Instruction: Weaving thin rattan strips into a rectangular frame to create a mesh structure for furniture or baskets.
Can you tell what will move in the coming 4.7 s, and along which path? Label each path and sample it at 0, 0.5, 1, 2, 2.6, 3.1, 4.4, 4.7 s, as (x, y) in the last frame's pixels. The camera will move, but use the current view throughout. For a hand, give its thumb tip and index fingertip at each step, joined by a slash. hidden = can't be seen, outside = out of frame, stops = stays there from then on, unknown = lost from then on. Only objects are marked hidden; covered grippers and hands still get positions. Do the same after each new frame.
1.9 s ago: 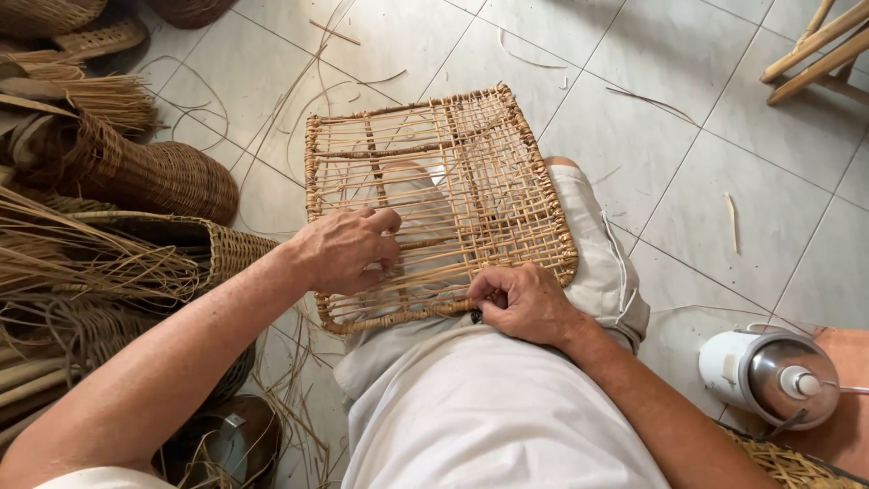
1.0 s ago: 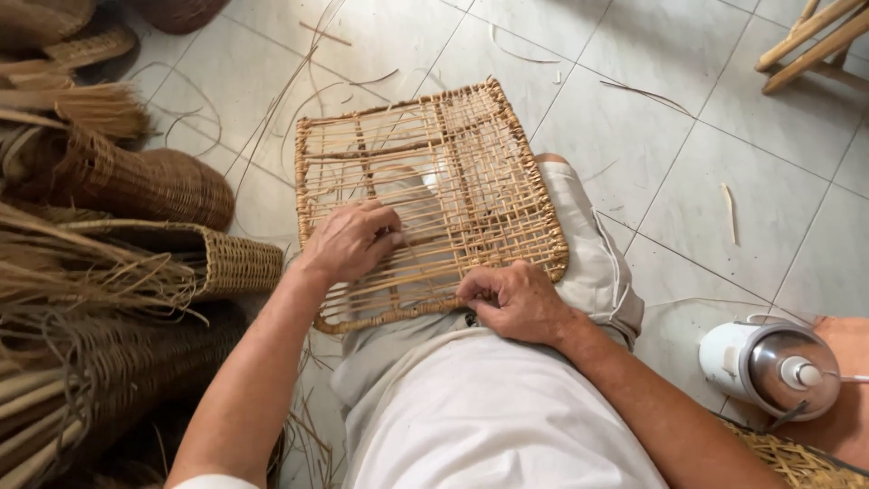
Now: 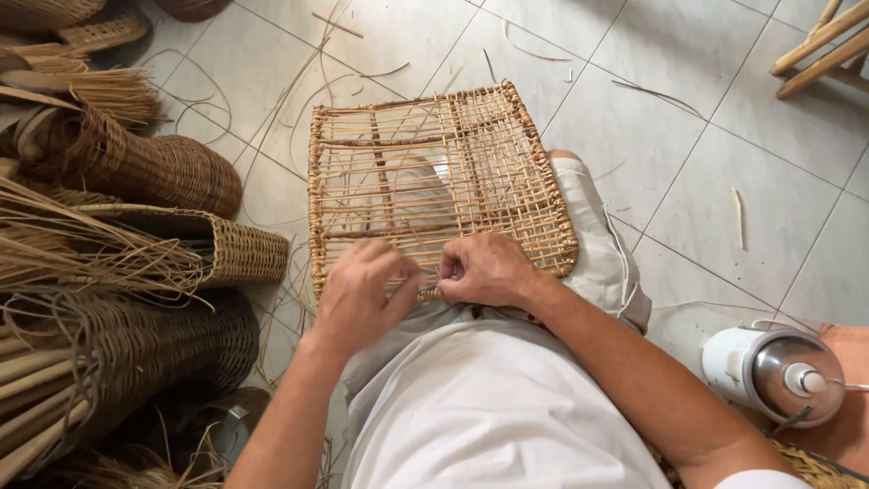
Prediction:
rectangular woven rattan frame: (437, 193) (424, 196) (423, 202) (405, 262) (403, 270) stops
long thin rattan weaving strip: (432, 278) (392, 290) (331, 309) (331, 309) (331, 309) (331, 309) (333, 299) (329, 318)
left hand: (421, 278)/(417, 273) (433, 280)/(431, 279) (399, 260)/(399, 253) (342, 379)/(318, 379) (407, 396)/(417, 366) (408, 389)/(421, 379) (390, 372)/(408, 357) (393, 377)/(411, 361)
right hand: (442, 289)/(451, 281) (523, 287)/(514, 231) (538, 249)/(524, 234) (426, 277)/(398, 252) (427, 288)/(403, 263) (409, 265)/(380, 244) (409, 237)/(370, 236) (400, 284)/(402, 283)

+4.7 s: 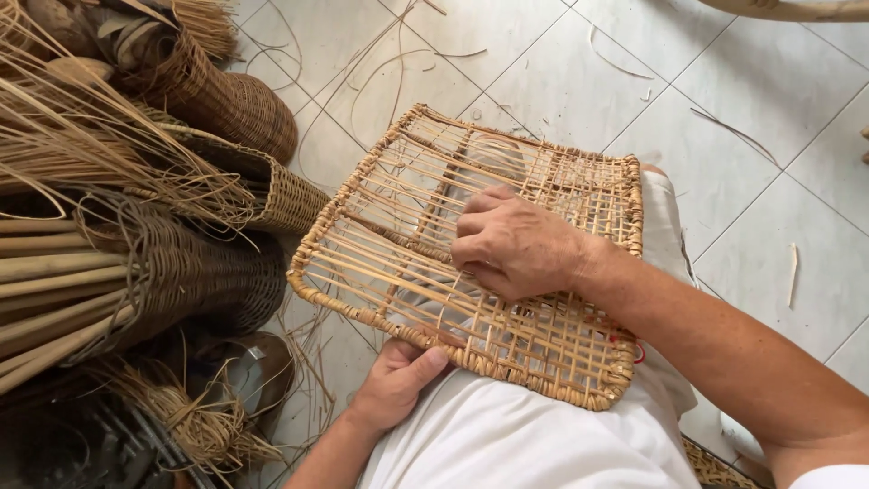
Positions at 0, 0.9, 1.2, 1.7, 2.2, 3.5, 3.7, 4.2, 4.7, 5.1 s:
long thin rattan weaving strip: (452, 292) (476, 300) (479, 300) (476, 289) (489, 303) (493, 290) (495, 291) (490, 294) (496, 285) (498, 281)
left hand: (439, 358)/(457, 346) (445, 351)/(463, 346) (447, 351)/(464, 348) (444, 358)/(463, 352) (461, 361)/(466, 352) (449, 365)/(465, 330) (450, 358)/(461, 335) (452, 362)/(457, 349) (458, 361)/(453, 350) (455, 370)/(465, 351)
right hand: (471, 268)/(474, 267) (444, 261)/(481, 262) (459, 270)/(495, 273) (494, 273)/(514, 275) (489, 295)/(531, 285) (495, 260)/(532, 269) (495, 260)/(531, 267) (493, 264)/(529, 269) (494, 253)/(521, 267) (499, 249)/(525, 263)

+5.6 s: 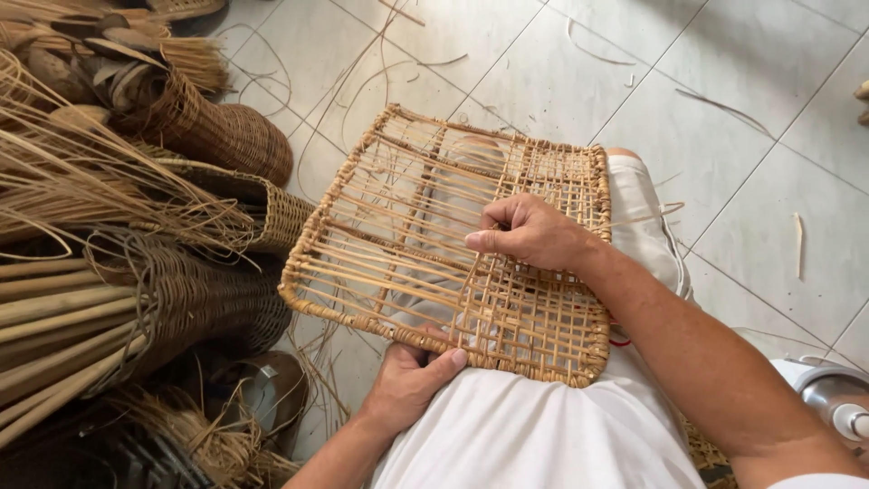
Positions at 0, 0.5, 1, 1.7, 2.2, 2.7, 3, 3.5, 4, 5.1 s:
rectangular woven rattan frame: (456, 244) (472, 240) (477, 230) (496, 211) (482, 212) (483, 209) (484, 209) (492, 197) (487, 199) (484, 201)
long thin rattan weaving strip: (470, 274) (487, 269) (484, 262) hidden hidden hidden hidden hidden hidden (522, 274)
left hand: (458, 359)/(459, 357) (461, 385)/(458, 375) (404, 311)/(394, 285) (471, 317)/(477, 292) (521, 303)/(514, 285) (517, 305)/(515, 289) (515, 304)/(515, 288) (496, 308)/(498, 285) (500, 311)/(492, 296) (485, 272)/(473, 272)
right hand: (473, 244)/(495, 254) (477, 252)/(497, 247) (587, 231)/(622, 171) (613, 213)/(627, 167) (586, 262)/(586, 248) (546, 299)/(560, 276) (545, 298)/(560, 277) (568, 284)/(559, 270) (541, 284)/(532, 279) (533, 280)/(527, 279)

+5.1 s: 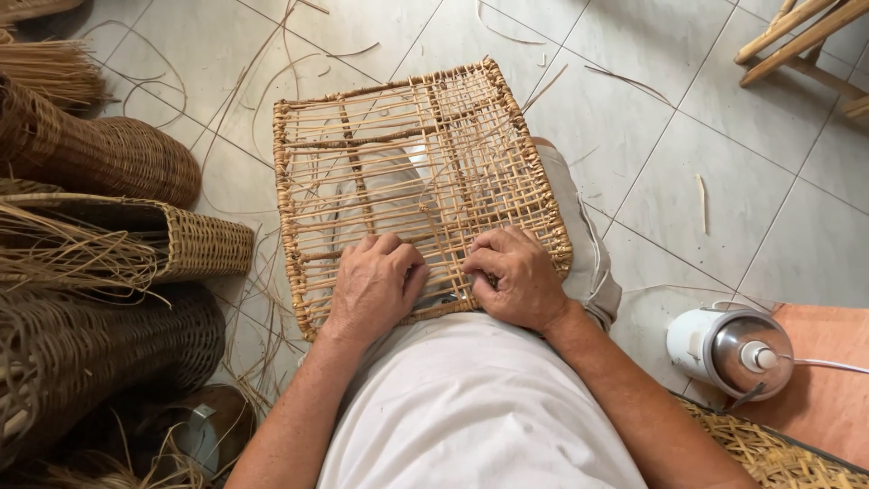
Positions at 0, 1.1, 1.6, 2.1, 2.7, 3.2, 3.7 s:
long thin rattan weaving strip: (459, 269) (460, 240) (459, 233) (457, 230) (451, 223) (427, 175) (376, 73)
left hand: (425, 270)/(413, 271) (455, 241)/(448, 233) (455, 233)/(444, 230) (453, 235)/(442, 230) (447, 229)/(437, 221) (434, 144)/(432, 139) outside
right hand: (474, 272)/(468, 272) (478, 256)/(471, 263) (466, 266)/(469, 260) (454, 260)/(463, 251) (459, 246)/(460, 237) (435, 227)/(427, 195) (430, 200)/(416, 209)

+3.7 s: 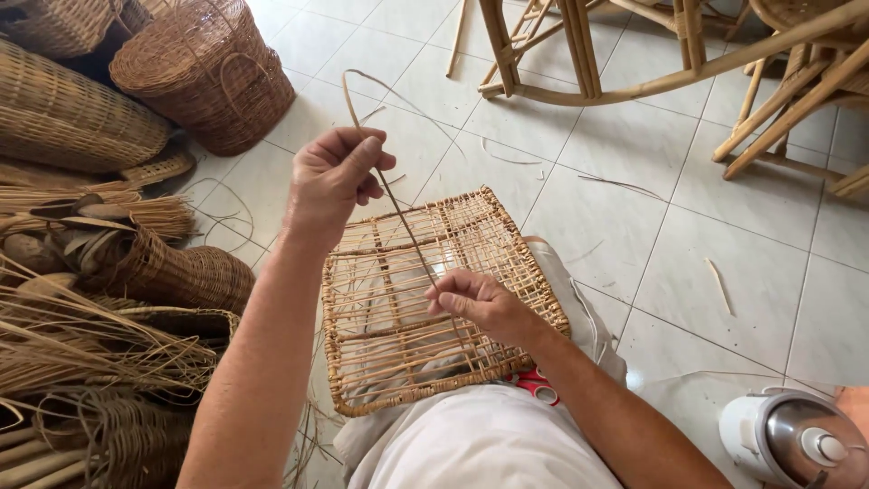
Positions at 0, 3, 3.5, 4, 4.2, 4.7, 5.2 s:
long thin rattan weaving strip: (394, 201) hidden (500, 311) (445, 274) (548, 236) (486, 309) (481, 304)
left hand: (373, 141)/(377, 137) (366, 220)/(368, 216) (434, 309)/(434, 307) (227, 270)/(226, 259) (304, 272)/(303, 269) (444, 295)/(456, 293) (416, 296)/(408, 297)

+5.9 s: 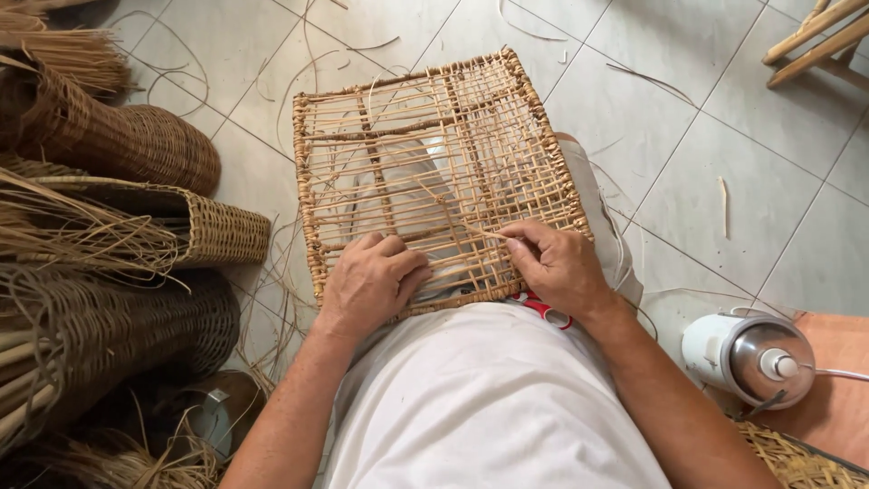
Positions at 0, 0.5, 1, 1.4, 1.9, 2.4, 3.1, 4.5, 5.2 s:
long thin rattan weaving strip: (489, 235) (501, 230) (493, 237) (490, 243) (480, 255) (474, 254) (466, 256) stops
left hand: (429, 267)/(420, 263) (426, 258)/(418, 256) (426, 262)/(424, 266) (426, 267)/(422, 269) (422, 250)/(417, 250) (424, 249)/(414, 249) (428, 245)/(415, 244) (429, 238)/(429, 233) (426, 238)/(419, 236)
right hand: (513, 243)/(498, 235) (522, 241)/(510, 234) (518, 244)/(507, 243) (514, 248)/(502, 247) (504, 260)/(496, 262) (493, 257)/(496, 261) (492, 271)/(488, 262) (493, 277)/(489, 269) (506, 287)/(492, 274)

